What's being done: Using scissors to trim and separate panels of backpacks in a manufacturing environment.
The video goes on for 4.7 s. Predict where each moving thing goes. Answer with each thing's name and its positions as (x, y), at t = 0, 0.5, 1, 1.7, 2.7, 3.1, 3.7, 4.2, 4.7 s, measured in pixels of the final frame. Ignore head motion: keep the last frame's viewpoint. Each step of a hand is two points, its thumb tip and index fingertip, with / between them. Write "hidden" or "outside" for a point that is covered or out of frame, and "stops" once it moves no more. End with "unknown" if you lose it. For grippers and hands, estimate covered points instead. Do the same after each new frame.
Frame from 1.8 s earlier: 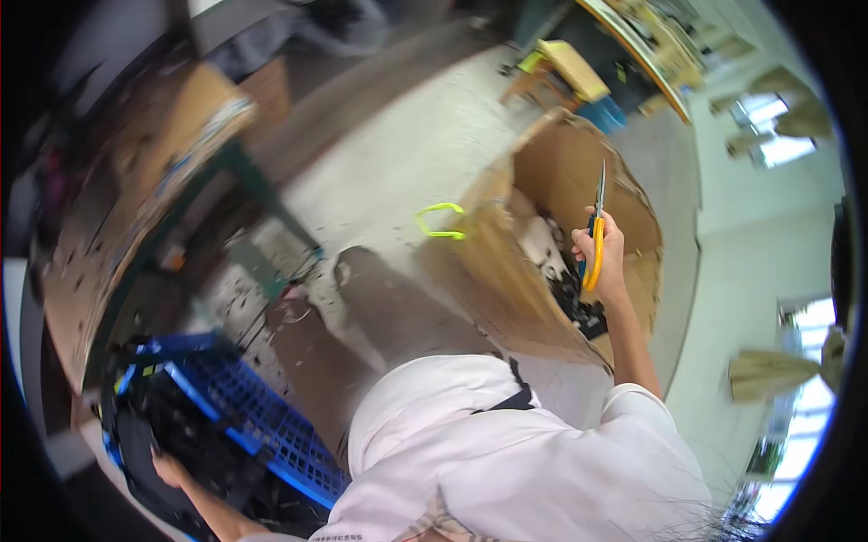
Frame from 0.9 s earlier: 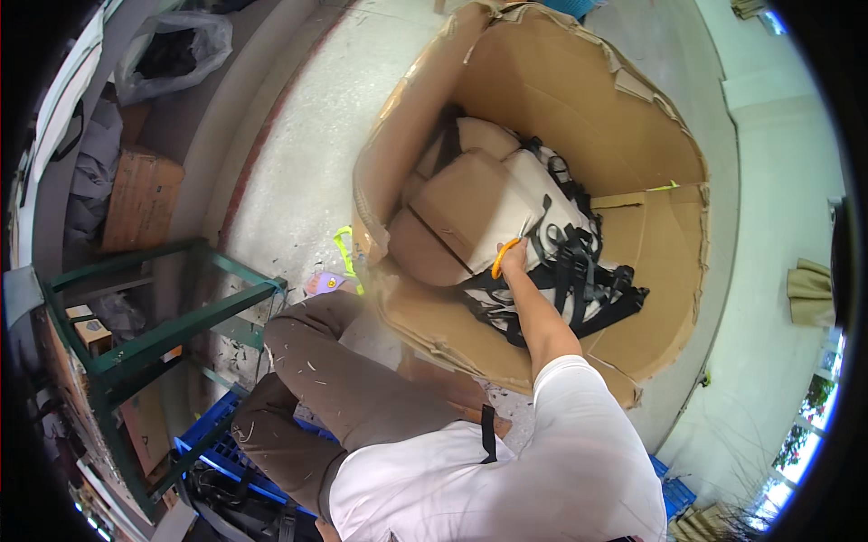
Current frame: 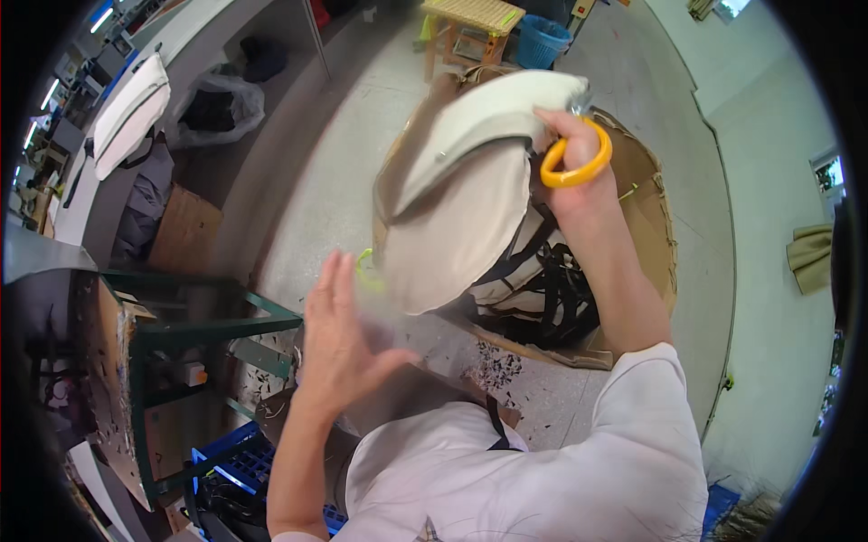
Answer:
yellow-handled scissors: (576, 142) (540, 178) (204, 529) (238, 452) (214, 450) (210, 445) (188, 434) (165, 410) (140, 423)
beige and black backpack panel: (461, 190) (165, 301) (230, 443) (248, 472) (250, 466) (249, 466) (241, 468) (215, 465) (177, 459)
left hand: (402, 340)/(345, 261) (126, 477)/(109, 476) (156, 522)/(149, 520) (190, 505)/(191, 505) (192, 507)/(189, 504) (195, 505)/(194, 504) (194, 505)/(194, 504) (182, 511)/(182, 512) (116, 488)/(117, 486)
right hand: (539, 111)/(537, 110) (421, 127)/(338, 101) (229, 532)/(172, 490) (259, 493)/(224, 439) (235, 485)/(205, 434) (228, 478)/(196, 425) (208, 470)/(183, 420) (187, 448)/(165, 403) (155, 461)/(140, 424)

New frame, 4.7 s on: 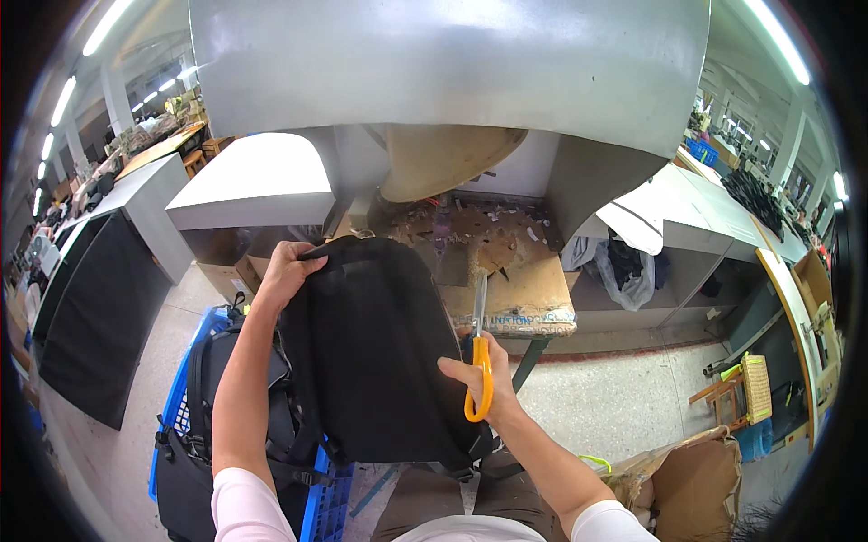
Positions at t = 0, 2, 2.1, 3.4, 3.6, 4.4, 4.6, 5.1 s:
yellow-handled scissors: (479, 346) (491, 458) (490, 457) (523, 460) (524, 459) (549, 456) stops
beige and black backpack panel: (380, 350) (410, 451) (409, 451) (428, 450) (429, 451) (455, 445) stops
black backpack panel with straps: (224, 369) (224, 369) (224, 369) (246, 398) (252, 408) (269, 358) (263, 361) (242, 391)
left hand: (328, 262)/(329, 262) (333, 393)/(333, 398) (333, 393)/(333, 399) (240, 436)/(241, 438) (253, 452)/(257, 453) (287, 382)/(290, 387) (281, 389)/(285, 391) (231, 433)/(239, 436)
right hand: (441, 365)/(461, 336) (473, 480)/(490, 440) (472, 478)/(489, 438) (497, 469)/(512, 447) (498, 469)/(513, 451) (521, 464)/(552, 437) stops

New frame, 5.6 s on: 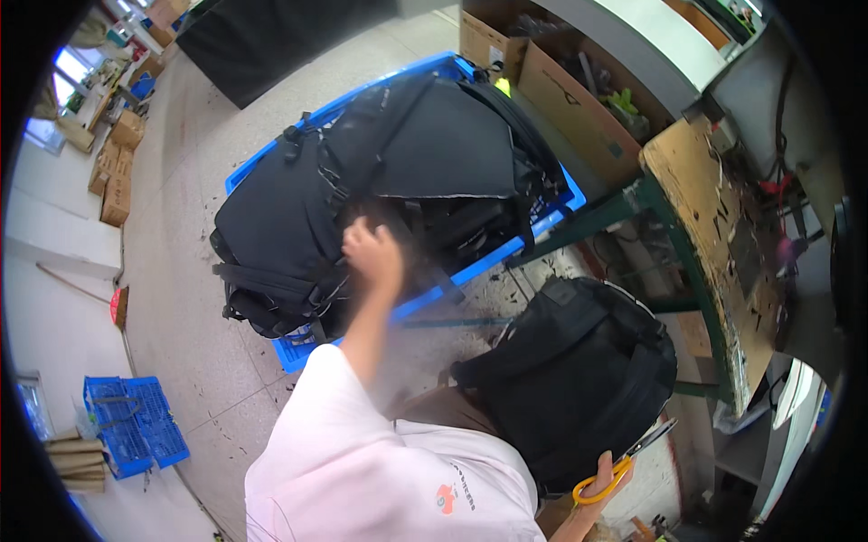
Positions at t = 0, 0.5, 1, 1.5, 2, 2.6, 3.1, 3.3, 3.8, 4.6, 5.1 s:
yellow-handled scissors: (620, 465) (609, 465) (603, 477) (653, 510) (655, 503) (665, 498) (667, 489) (664, 482) (672, 445) (728, 319) (733, 303)
beige and black backpack panel: (572, 379) (563, 379) (620, 383) (601, 456) (600, 470) (599, 469) (599, 462) (602, 458) (591, 423) (690, 186) (693, 178)
left hand: (372, 229)/(357, 222) (492, 302)/(505, 299) (577, 330)/(585, 311) (633, 411)/(633, 400) (629, 432)/(639, 418) (625, 433)/(635, 420) (624, 428)/(632, 413) (624, 421)/(633, 403) (557, 337)/(579, 314) (677, 45)/(672, 20) (689, 47)/(683, 26)
right hand: (608, 450)/(625, 449) (591, 456)/(605, 451) (583, 460)/(606, 451) (626, 520)/(674, 480) (621, 522)/(663, 479) (643, 509)/(673, 482) (644, 499)/(671, 475) (641, 492)/(670, 470) (644, 446)/(661, 420) (721, 294)/(727, 292) (729, 276)/(734, 280)

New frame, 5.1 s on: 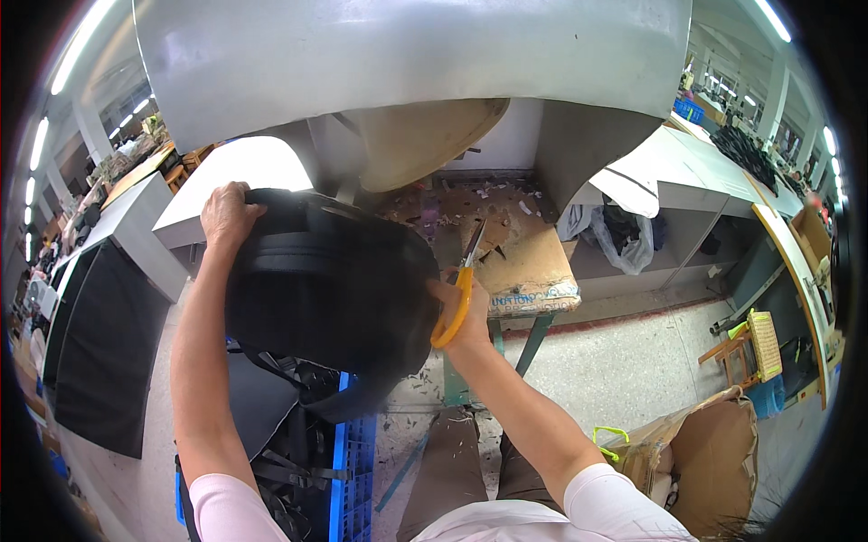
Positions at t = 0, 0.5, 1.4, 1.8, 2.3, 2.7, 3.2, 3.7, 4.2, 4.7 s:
yellow-handled scissors: (461, 285) (514, 353) (591, 439) (568, 444) (558, 447) (551, 449) (535, 449) (526, 448) (518, 444) (526, 430)
beige and black backpack panel: (332, 285) (358, 330) (466, 463) (465, 461) (456, 462) stops
left hand: (259, 209)/(247, 198) (286, 261)/(282, 248) (372, 431)/(366, 403) (373, 428)/(370, 405) (370, 431)/(368, 408) (371, 434)/(367, 408) (377, 435)/(375, 414) (379, 436)/(377, 421) (386, 436)/(384, 425) (390, 443)/(389, 429)
right hand: (429, 284)/(444, 273) (482, 350)/(493, 329) (573, 479)/(577, 420) (557, 478)/(558, 428) (546, 471)/(557, 435) (540, 476)/(548, 439) (524, 476)/(532, 439) (517, 474)/(527, 437) (510, 470)/(518, 432) (506, 460)/(514, 404)

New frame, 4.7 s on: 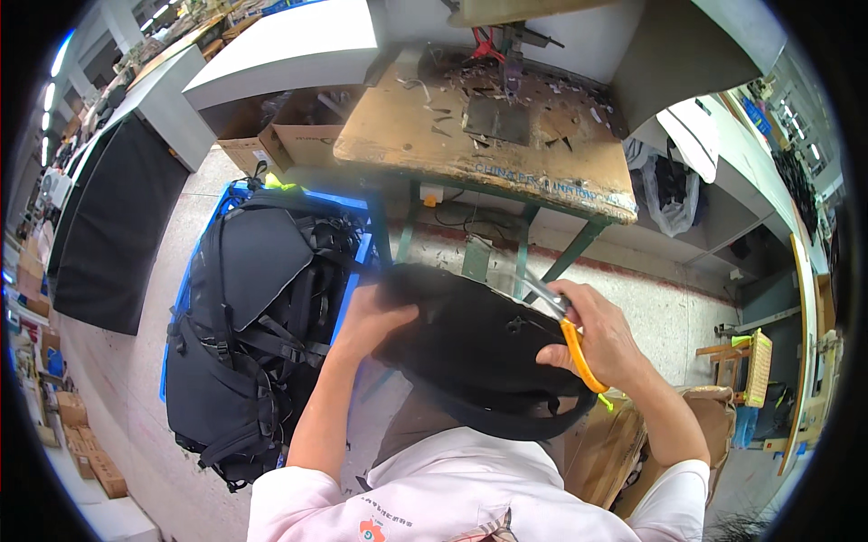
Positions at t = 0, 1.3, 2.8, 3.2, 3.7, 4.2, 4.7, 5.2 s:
yellow-handled scissors: (567, 328) (521, 357) (604, 324) (614, 273) (610, 243) (609, 250) (608, 272) (651, 278)
beige and black backpack panel: (475, 346) (461, 378) (447, 299) (447, 234) (449, 209) (451, 203) (460, 210) (476, 257)
left hand: (410, 314)/(411, 299) (425, 366)/(428, 341) (343, 261)/(337, 239) (317, 197)/(308, 179) (322, 160)/(316, 147) (331, 153)/(325, 140) (342, 163)/(336, 148) (336, 269)/(327, 253)
right hand: (538, 358)/(560, 295) (507, 392)/(504, 341) (566, 363)/(561, 306) (585, 285)/(592, 241) (583, 254)/(586, 217) (580, 259)/(585, 222) (580, 287)/(586, 246) (616, 290)/(623, 239)

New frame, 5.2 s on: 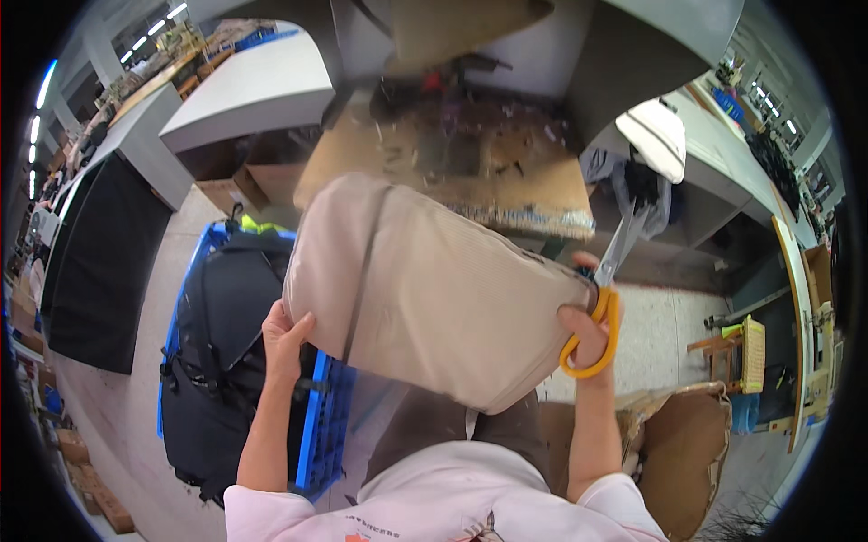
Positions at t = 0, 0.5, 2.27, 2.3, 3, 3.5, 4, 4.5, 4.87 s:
yellow-handled scissors: (602, 298) (366, 283) (499, 189) (499, 187) (518, 204) (540, 220) (538, 294) (487, 374) (649, 441)
beige and black backpack panel: (427, 295) (321, 377) (364, 228) (365, 227) (378, 231) (394, 234) (367, 301) (160, 465) hidden
left hand: (305, 313)/(296, 299) (238, 380)/(226, 336) unknown
right hand: (565, 315)/(571, 263) (351, 311)/(325, 243) (471, 211)/(490, 173) (471, 209)/(490, 172) (488, 224)/(507, 185) (508, 236)/(529, 197) (506, 305)/(523, 264) (469, 367)/(476, 335) (641, 430)/(660, 423)

